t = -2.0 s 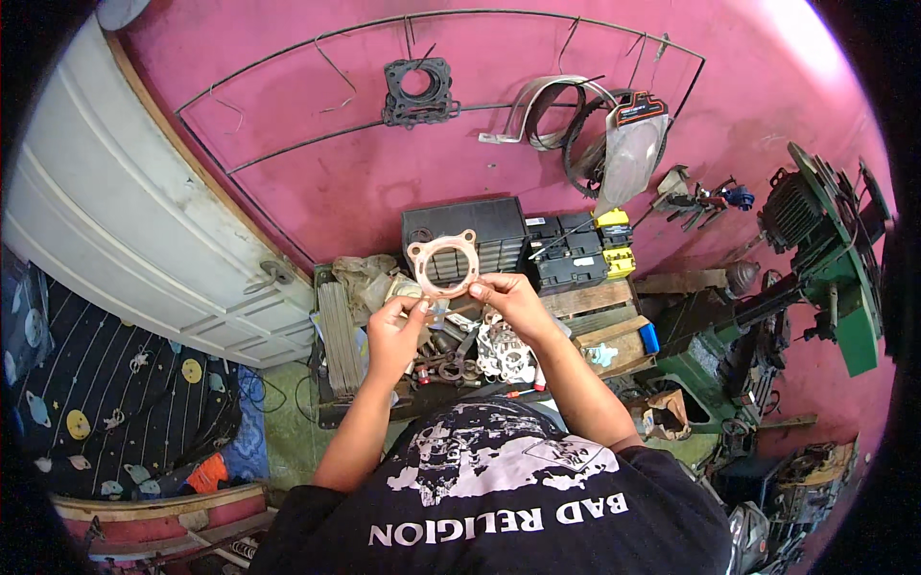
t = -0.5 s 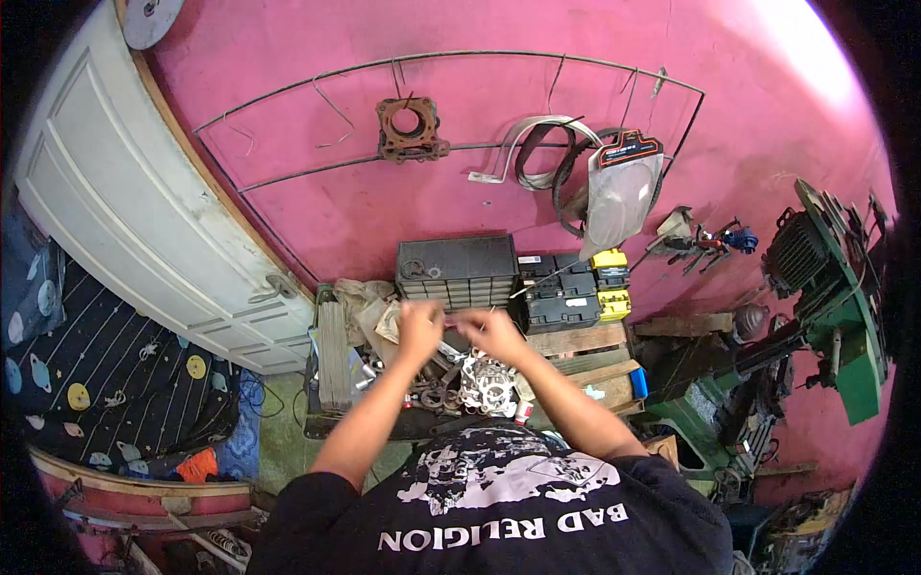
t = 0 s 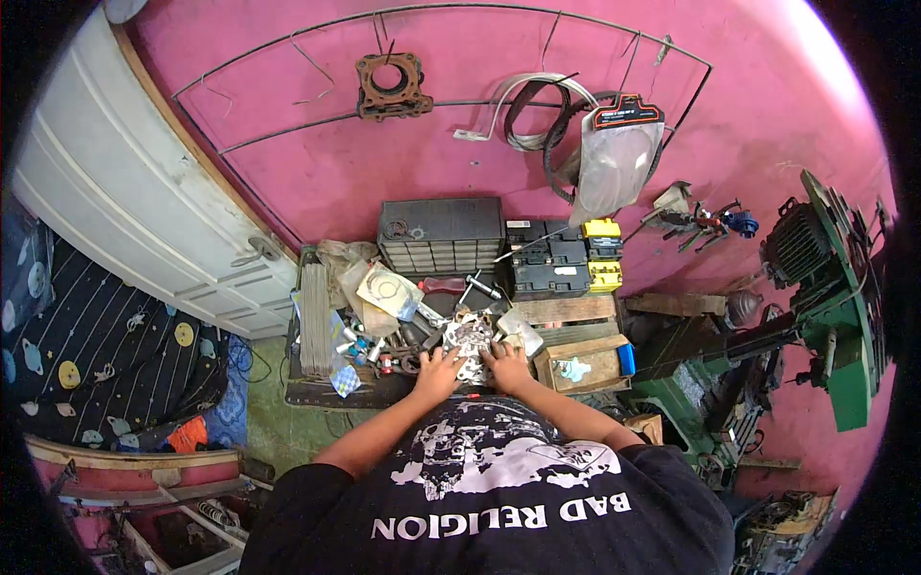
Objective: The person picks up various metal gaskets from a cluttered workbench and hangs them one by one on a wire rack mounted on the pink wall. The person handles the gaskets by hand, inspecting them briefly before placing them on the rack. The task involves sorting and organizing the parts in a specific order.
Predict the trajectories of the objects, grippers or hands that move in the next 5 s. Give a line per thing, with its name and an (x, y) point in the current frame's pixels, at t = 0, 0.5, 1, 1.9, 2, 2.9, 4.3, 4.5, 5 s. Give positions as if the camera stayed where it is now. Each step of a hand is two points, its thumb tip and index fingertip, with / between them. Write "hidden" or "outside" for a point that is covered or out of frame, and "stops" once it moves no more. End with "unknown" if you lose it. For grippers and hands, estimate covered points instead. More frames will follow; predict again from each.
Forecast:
silver gasket with corner lugs: hidden (468, 342) (442, 312) (401, 177) (397, 119) (393, 83) stops
shiny dark steel gasket: hidden hidden hidden hidden hidden hidden (444, 307) (435, 287) (406, 165)
left hand: (458, 384)/(464, 360) (454, 354)/(455, 349) (419, 320)/(422, 322) (361, 202)/(363, 200) (353, 149)/(355, 147) (413, 282)/(412, 265) (426, 323)/(425, 324) (408, 309)/(412, 301) (374, 202)/(377, 195)
right hand: (489, 384)/(482, 351) (486, 355)/(483, 345) (466, 305)/(466, 319) (437, 206)/(429, 202) (437, 152)/(428, 147) (422, 294)/(421, 281) (477, 338)/(478, 316) (463, 313)/(457, 312) (438, 196)/(432, 194)

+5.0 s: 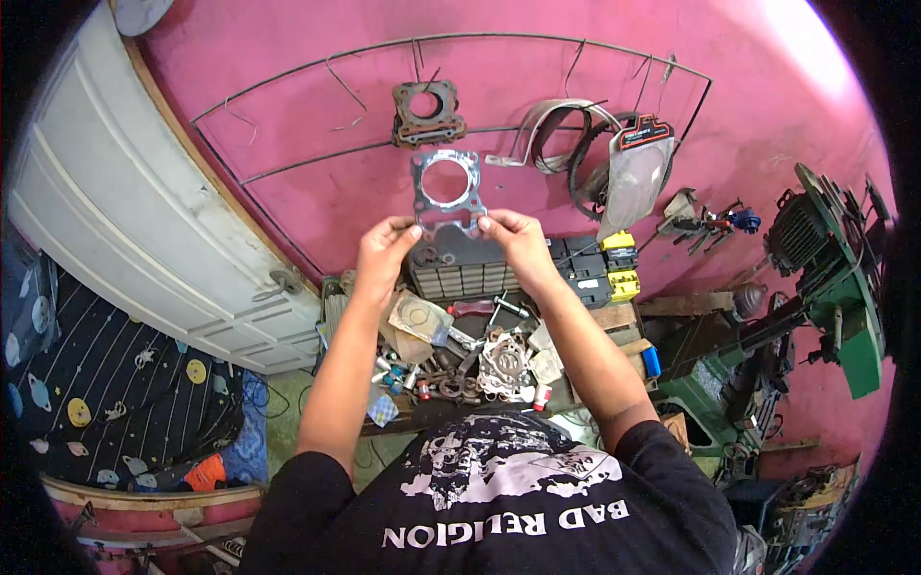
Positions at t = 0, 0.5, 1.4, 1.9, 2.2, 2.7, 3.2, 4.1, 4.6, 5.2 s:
shiny dark steel gasket: (448, 191) (430, 96) (421, 111) (421, 111) (421, 111) (421, 111) (421, 111) hidden hidden hidden
wide grey gasket with side hole: hidden hidden hidden hidden hidden (495, 382) (469, 345) (428, 77) (426, 112) (426, 112)
left hand: (417, 229)/(418, 222) (403, 127)/(403, 123) (496, 408)/(501, 377) (492, 402)/(495, 387) (492, 403)/(499, 384) (489, 404)/(490, 388) (451, 362)/(447, 362) (405, 118)/(405, 115) (412, 179)/(413, 179) (494, 406)/(505, 381)
right hand: (481, 221)/(473, 219) (461, 122)/(459, 125) (513, 406)/(508, 370) (518, 401)/(511, 384) (515, 406)/(508, 387) (512, 394)/(508, 386) (496, 354)/(511, 320) (459, 112)/(455, 123) (454, 175)/(454, 174) (517, 398)/(509, 373)

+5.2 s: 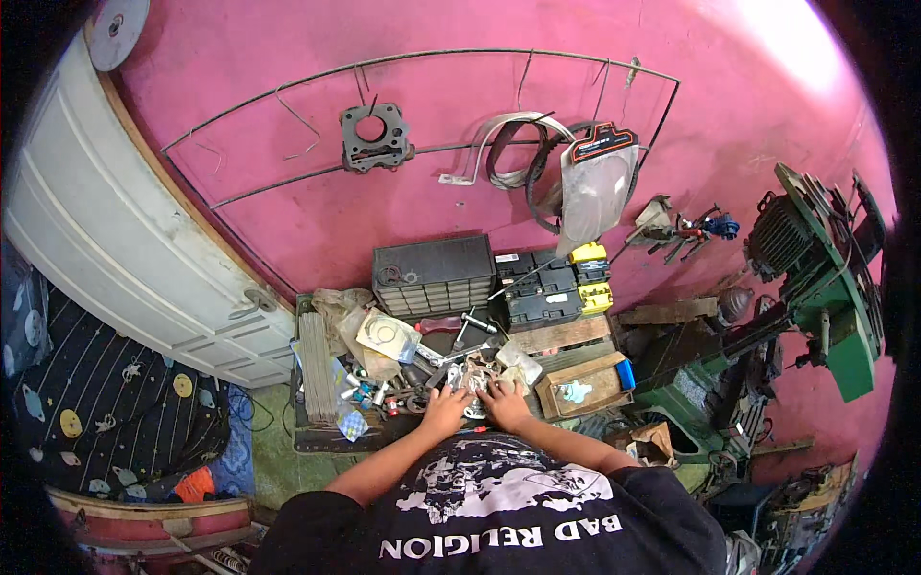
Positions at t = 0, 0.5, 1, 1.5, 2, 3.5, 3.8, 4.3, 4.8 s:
brown gasket: hidden hidden hidden (462, 389) (449, 339) (377, 138) stops
left hand: (463, 421)/(474, 397) (461, 419)/(465, 409) (456, 418)/(465, 400) (451, 396)/(452, 389) (422, 362)/(415, 349) (360, 175)/(365, 180) (412, 301)/(413, 295) (456, 412)/(463, 397) (465, 410)/(467, 390)
right hand: (488, 413)/(479, 388) (489, 418)/(481, 400) (477, 418)/(471, 403) (477, 393)/(476, 386) (482, 331)/(481, 328) (407, 171)/(415, 157) (428, 314)/(425, 299) (487, 411)/(474, 387) (480, 409)/(475, 400)

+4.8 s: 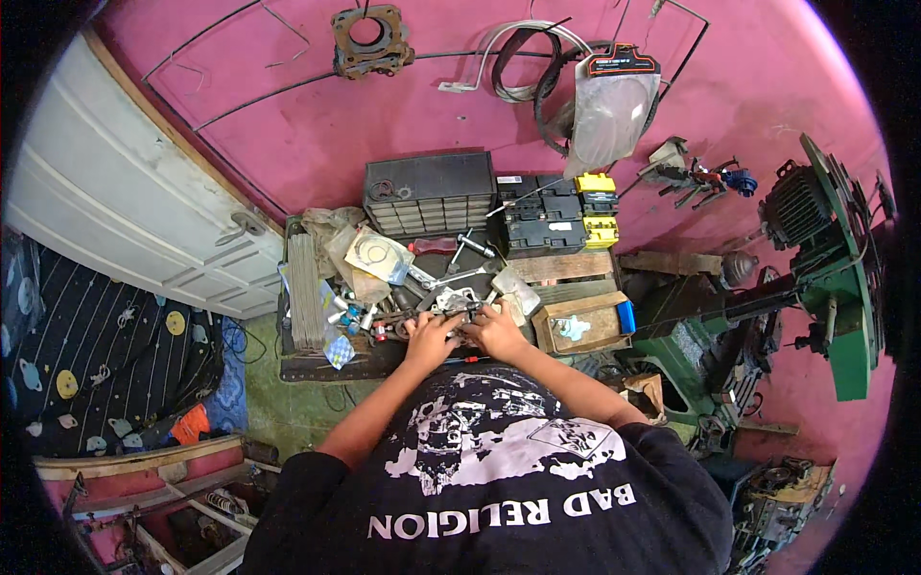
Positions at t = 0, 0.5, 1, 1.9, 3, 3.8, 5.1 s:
matte black gasket: (463, 321) (450, 289) (418, 273) (399, 239) (375, 40) stops
silver gasket with rectangular slot: hidden hidden hidden hidden hidden (457, 326) (411, 182)
left hand: (457, 338)/(459, 316) (431, 299)/(435, 293) (396, 282)/(407, 291) (376, 231)/(376, 240) (353, 56)/(349, 62) (446, 356)/(449, 323) (386, 211)/(394, 214)
right hand: (472, 338)/(468, 328) (476, 303)/(481, 267) (451, 285)/(443, 282) (430, 216)/(422, 235) (405, 40)/(418, 42) (480, 347)/(473, 327) (439, 199)/(445, 203)

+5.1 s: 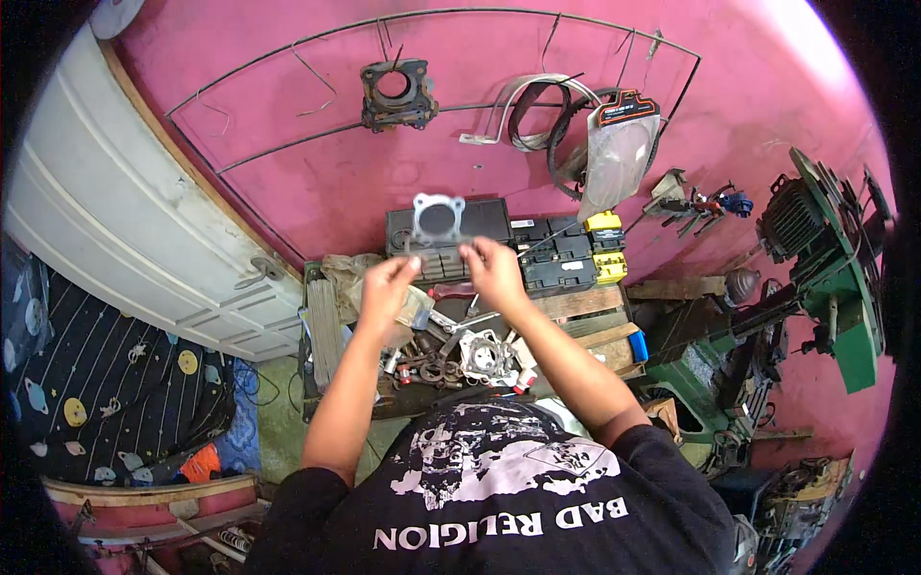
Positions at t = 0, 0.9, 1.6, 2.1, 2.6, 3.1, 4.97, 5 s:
silver gasket with rectangular slot: (437, 231) (392, 92) (392, 92) (392, 92) (392, 92) (392, 92) hidden hidden
rounded dark grey gasket: hidden hidden hidden (479, 360) (471, 354) (454, 307) (390, 87) (390, 87)
left hand: (415, 260)/(421, 262) (390, 165)/(396, 162) (461, 390)/(475, 368) (465, 381)/(467, 371) (457, 357)/(451, 352) (439, 329)/(443, 330) (460, 389)/(473, 366) (460, 390)/(472, 367)
right hand: (464, 247)/(468, 250) (433, 131)/(437, 129) (501, 389)/(496, 367) (495, 391)/(488, 370) (497, 360)/(492, 353) (489, 323)/(481, 315) (500, 385)/(492, 357) (500, 385)/(492, 359)

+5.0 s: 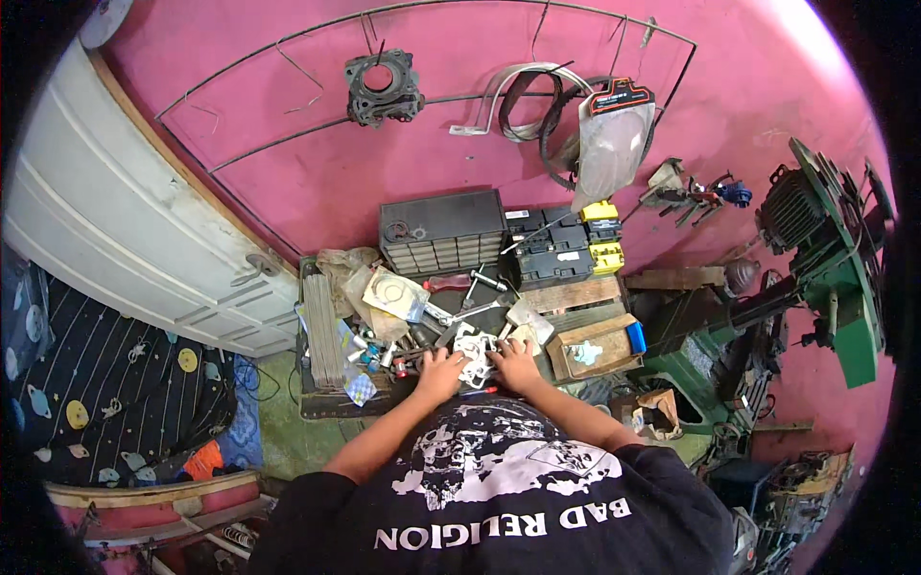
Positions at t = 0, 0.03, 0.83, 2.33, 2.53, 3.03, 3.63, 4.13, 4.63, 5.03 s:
silver gasket with side lobe: (473, 354) (473, 354) (467, 352) (391, 69) (383, 70) (393, 67) (395, 83) (381, 88) stops
left hand: (458, 383)/(470, 359) (457, 384)/(469, 361) (452, 363)/(451, 357) (353, 96)/(363, 96) (354, 92)/(362, 92) (357, 87)/(365, 89) (366, 97)/(372, 99) (396, 204)/(395, 208) (458, 397)/(467, 369) (455, 393)/(460, 375)
right hand: (497, 378)/(489, 350) (497, 379)/(489, 353) (489, 368)/(486, 352) (409, 100)/(405, 96) (402, 96)/(403, 95) (406, 94)/(406, 93) (409, 101)/(412, 105) (414, 200)/(413, 203) (489, 392)/(472, 357) (493, 389)/(479, 369)

